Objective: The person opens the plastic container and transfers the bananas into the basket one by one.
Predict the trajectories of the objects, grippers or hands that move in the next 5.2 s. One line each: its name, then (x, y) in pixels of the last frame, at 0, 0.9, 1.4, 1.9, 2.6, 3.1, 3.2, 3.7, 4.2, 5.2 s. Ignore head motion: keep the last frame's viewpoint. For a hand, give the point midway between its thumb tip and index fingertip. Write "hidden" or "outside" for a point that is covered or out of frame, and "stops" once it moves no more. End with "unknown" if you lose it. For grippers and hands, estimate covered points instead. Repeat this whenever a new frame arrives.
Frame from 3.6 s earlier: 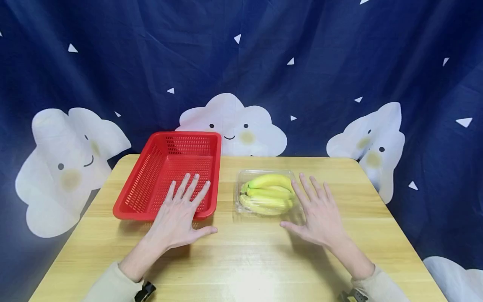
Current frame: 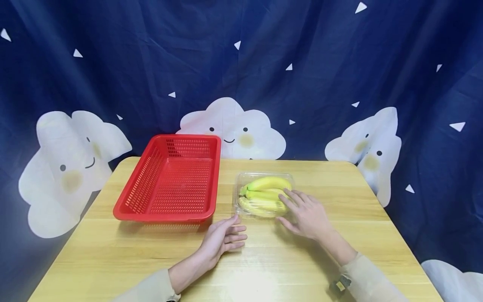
left hand: (237, 219) (242, 217) (249, 217) (254, 216) stops

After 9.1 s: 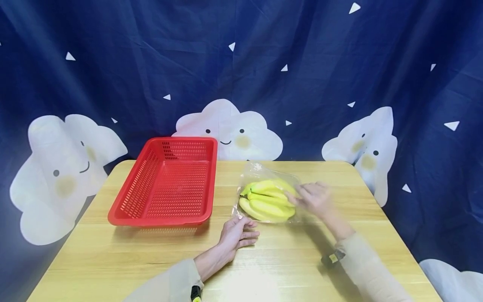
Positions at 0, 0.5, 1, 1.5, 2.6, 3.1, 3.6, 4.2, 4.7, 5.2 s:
clear plastic clamshell container: (266, 196) (266, 197) (266, 195) (266, 194) (267, 190) (267, 189) stops
right hand: (286, 193) (286, 184) (285, 179) (287, 175) (291, 160) (294, 155) (294, 150) (293, 145) (295, 142) (297, 141)

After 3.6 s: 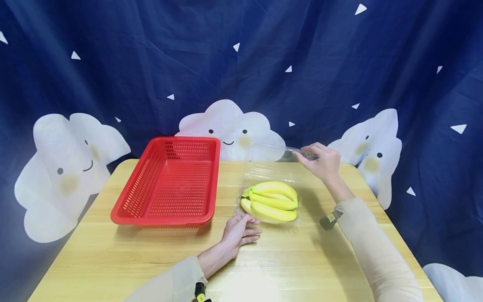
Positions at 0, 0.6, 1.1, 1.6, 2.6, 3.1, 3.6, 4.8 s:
right hand: (298, 151) (296, 146) (298, 143) (300, 143) (302, 148) (300, 153) (300, 157) (300, 161)

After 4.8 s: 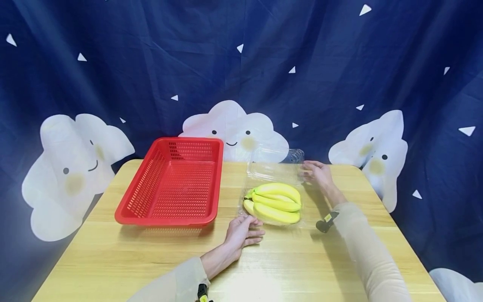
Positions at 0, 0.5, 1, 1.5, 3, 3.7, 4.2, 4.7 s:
left hand: (256, 222) (256, 222) (256, 222) (256, 222) (257, 221) (263, 223) (268, 223) (271, 224)
right hand: (304, 163) (312, 160) (314, 169) (310, 178) (302, 197) stops

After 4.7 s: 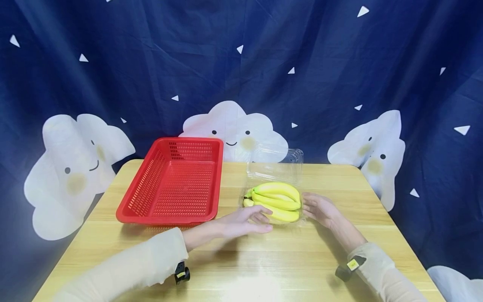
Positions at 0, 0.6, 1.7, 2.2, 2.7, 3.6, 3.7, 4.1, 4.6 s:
left hand: (271, 223) (275, 218) (280, 186) (280, 186) (280, 188) (277, 188) (277, 187) (278, 185) (279, 182)

